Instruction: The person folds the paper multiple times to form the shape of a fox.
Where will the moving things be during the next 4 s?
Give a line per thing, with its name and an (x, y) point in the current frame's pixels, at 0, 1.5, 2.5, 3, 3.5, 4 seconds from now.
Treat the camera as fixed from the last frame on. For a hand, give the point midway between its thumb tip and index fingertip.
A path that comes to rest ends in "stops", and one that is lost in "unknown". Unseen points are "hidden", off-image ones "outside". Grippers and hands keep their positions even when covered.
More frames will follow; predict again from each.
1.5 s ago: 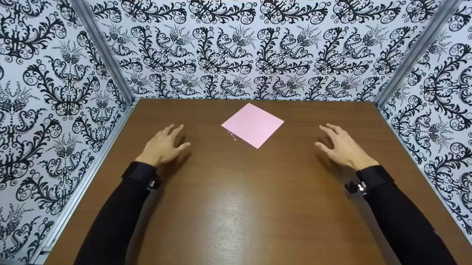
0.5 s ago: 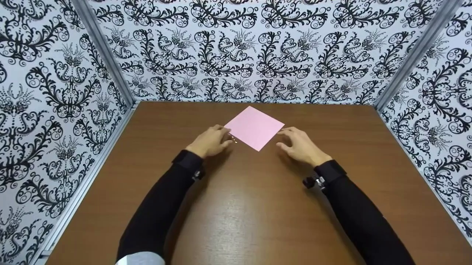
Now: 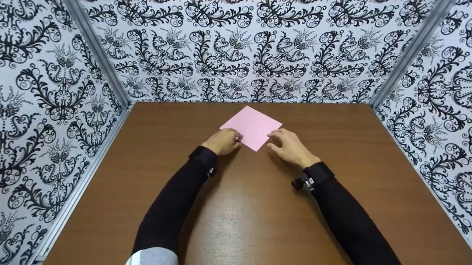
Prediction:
pink origami paper: (251, 127) (254, 146) (252, 161) stops
left hand: (242, 144) (245, 164) (244, 167) (244, 168) (240, 153) (243, 148)
right hand: (269, 142) (271, 162) (269, 181) (263, 187) stops

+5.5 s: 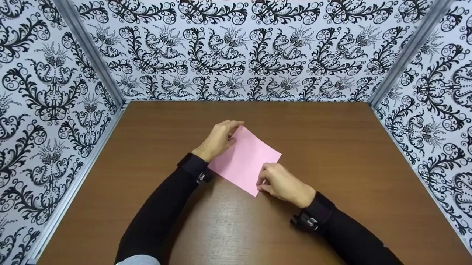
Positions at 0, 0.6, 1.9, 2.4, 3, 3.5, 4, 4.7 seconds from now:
pink origami paper: (245, 161) (246, 166) (251, 172) stops
left hand: (240, 132) (244, 150) (247, 186) (248, 188) (250, 192) stops

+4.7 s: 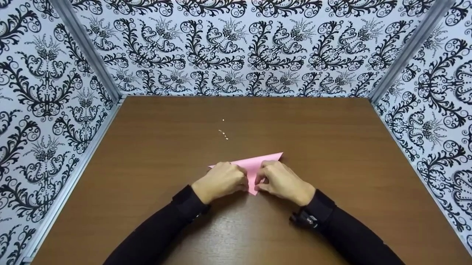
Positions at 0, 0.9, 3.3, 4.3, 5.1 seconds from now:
left hand: (247, 192) (242, 178) (245, 186) unknown
right hand: (257, 189) (258, 190) (258, 175) (246, 161) (245, 158)

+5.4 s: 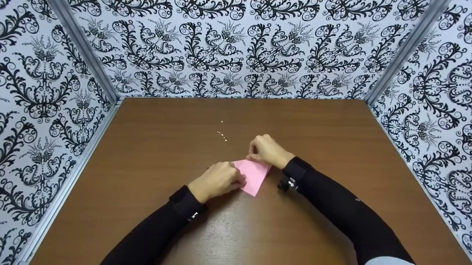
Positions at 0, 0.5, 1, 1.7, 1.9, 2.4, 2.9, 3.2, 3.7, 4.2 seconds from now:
left hand: (243, 188) (244, 188) (244, 187) (244, 188) (243, 187) (243, 188) (244, 187) (242, 183) (244, 173) (244, 173)
right hand: (250, 159) (263, 156) (275, 154) (282, 152) (282, 147) (264, 164) (257, 178) stops

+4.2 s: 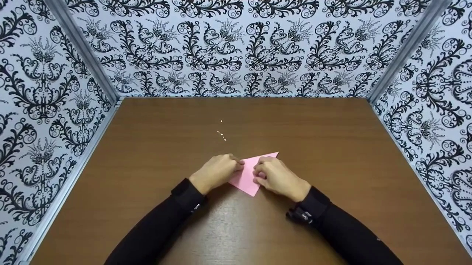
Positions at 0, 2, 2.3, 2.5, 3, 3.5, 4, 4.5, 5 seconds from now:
left hand: (243, 172) (214, 174) (207, 175) (205, 176) (201, 176) (207, 173) (233, 174) (238, 180) (240, 180)

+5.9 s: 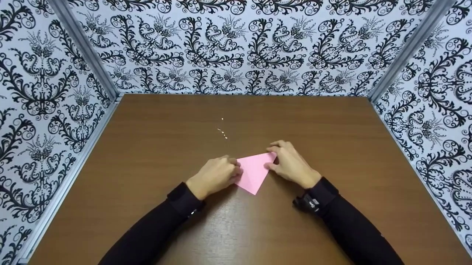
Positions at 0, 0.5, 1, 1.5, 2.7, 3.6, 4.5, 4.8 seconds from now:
pink origami paper: (250, 169) (250, 169) (250, 168) (251, 155) (250, 153) (238, 140) (247, 148) (251, 151)
right hand: (267, 160) (269, 158) (270, 156) (274, 146) (258, 147) (280, 137) (260, 143) (259, 147)

